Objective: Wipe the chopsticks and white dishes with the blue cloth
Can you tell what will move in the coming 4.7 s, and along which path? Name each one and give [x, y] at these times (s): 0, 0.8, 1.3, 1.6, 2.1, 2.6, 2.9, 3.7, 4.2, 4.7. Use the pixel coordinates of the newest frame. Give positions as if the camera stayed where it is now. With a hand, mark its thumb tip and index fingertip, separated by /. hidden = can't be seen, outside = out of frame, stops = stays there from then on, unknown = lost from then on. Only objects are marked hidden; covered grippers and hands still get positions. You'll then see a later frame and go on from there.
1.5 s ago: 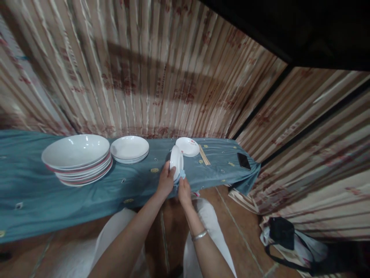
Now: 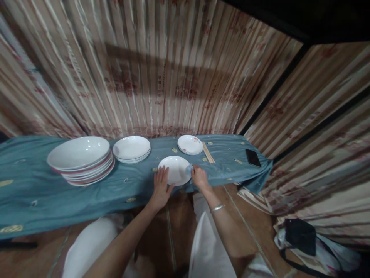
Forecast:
small white dish: [175, 170] [173, 170] [174, 171] [175, 170] [175, 170] [175, 170] [175, 170] [186, 145] [191, 142] [192, 142]
blue cloth: [190, 169] [170, 157] [155, 172] [160, 183] [179, 188] [192, 181] [192, 186] [197, 159] stops
left hand: [172, 182]/[170, 169] [160, 175]/[162, 175] [146, 175]/[156, 175] [146, 175]/[156, 174] [157, 177]/[155, 177] [160, 177]/[158, 175] [162, 177]/[158, 173] [175, 153]/[170, 149] [181, 147]/[178, 144] [180, 147]/[180, 143]
right hand: [193, 169]/[190, 169] [171, 159]/[168, 161] [157, 178]/[156, 177] [164, 188]/[159, 186] [185, 194]/[175, 189] [197, 183]/[189, 177] [190, 174]/[190, 177] [200, 150]/[198, 153] [202, 148]/[200, 149] [201, 150]/[200, 149]

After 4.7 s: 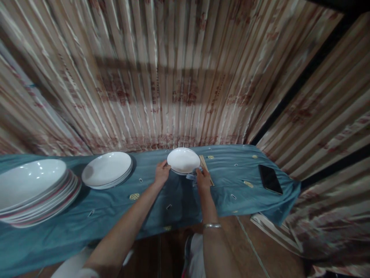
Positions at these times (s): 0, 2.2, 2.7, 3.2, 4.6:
small white dish: [107, 168] [106, 170] [109, 171] [108, 173] [150, 199]
blue cloth: [192, 177] [130, 185] [129, 185] [131, 188] [159, 199]
left hand: [170, 165]/[170, 161] [110, 192]/[95, 181] [107, 192]/[104, 184] [96, 191]/[108, 185] [133, 197]/[141, 192]
right hand: [197, 169]/[196, 167] [124, 170]/[133, 171] [127, 173]/[131, 172] [133, 174]/[132, 177] [161, 199]/[158, 190]

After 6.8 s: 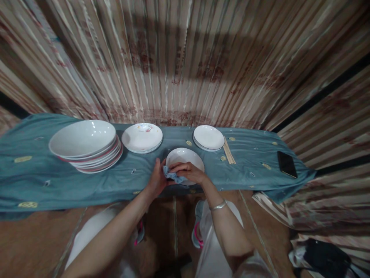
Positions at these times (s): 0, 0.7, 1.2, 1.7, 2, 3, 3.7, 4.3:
blue cloth: [173, 175] [185, 185] [193, 182] [195, 169] [193, 160] [174, 156] [177, 175] [189, 180]
left hand: [159, 158]/[173, 157] [167, 160]/[173, 158] [172, 164]/[171, 157] stops
right hand: [175, 176]/[170, 175] [185, 181]/[183, 186] [194, 178]/[190, 182] [198, 167]/[193, 171] [198, 161]/[191, 158] [176, 162]/[171, 155] [180, 173]/[175, 178] [190, 175]/[187, 181]

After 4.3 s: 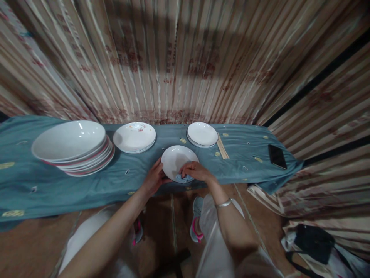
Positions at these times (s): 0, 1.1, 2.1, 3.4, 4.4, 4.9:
blue cloth: [184, 178] [183, 160] [168, 167] [189, 167] [182, 155] [174, 152]
right hand: [184, 173]/[182, 179] [187, 161]/[180, 161] [174, 170]/[168, 170] [192, 167]/[188, 170] [185, 159]/[180, 156] [176, 159]/[171, 152]

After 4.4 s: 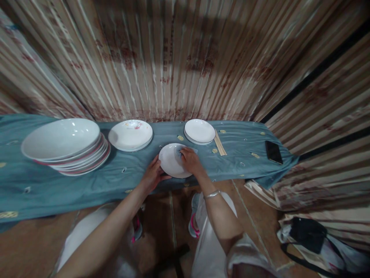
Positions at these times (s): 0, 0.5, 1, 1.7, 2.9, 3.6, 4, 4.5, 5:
blue cloth: [180, 153] [172, 150] [162, 154] [169, 173] [188, 171] [186, 152] [182, 148] [171, 149] [160, 155]
right hand: [182, 156]/[177, 153] [173, 157]/[169, 150] [165, 160]/[158, 156] [169, 172]/[166, 174] [190, 168]/[187, 173] [189, 158]/[183, 150] [183, 155]/[178, 147] [175, 157]/[168, 147] [166, 163]/[157, 154]

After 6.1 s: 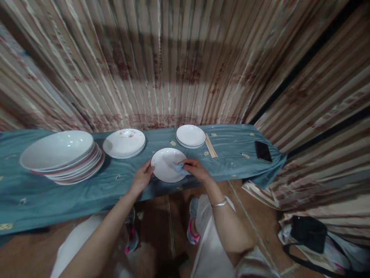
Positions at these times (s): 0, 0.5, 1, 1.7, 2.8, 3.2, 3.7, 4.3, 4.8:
small white dish: [169, 164] [170, 165] [169, 163] [171, 155] [160, 159] [160, 160] [164, 157] stops
blue cloth: [180, 168] [188, 160] [184, 155] [177, 147] [169, 147] [166, 155] [155, 158] [165, 142] [173, 143]
left hand: [155, 166]/[156, 160] [166, 180]/[166, 168] [172, 179]/[176, 178] [165, 155]/[164, 155] [145, 157]/[149, 153] [146, 157]/[149, 154] [148, 155]/[153, 152] [153, 152]/[158, 153] [151, 155]/[155, 153]
right hand: [181, 168]/[178, 166] [191, 156]/[193, 158] unknown

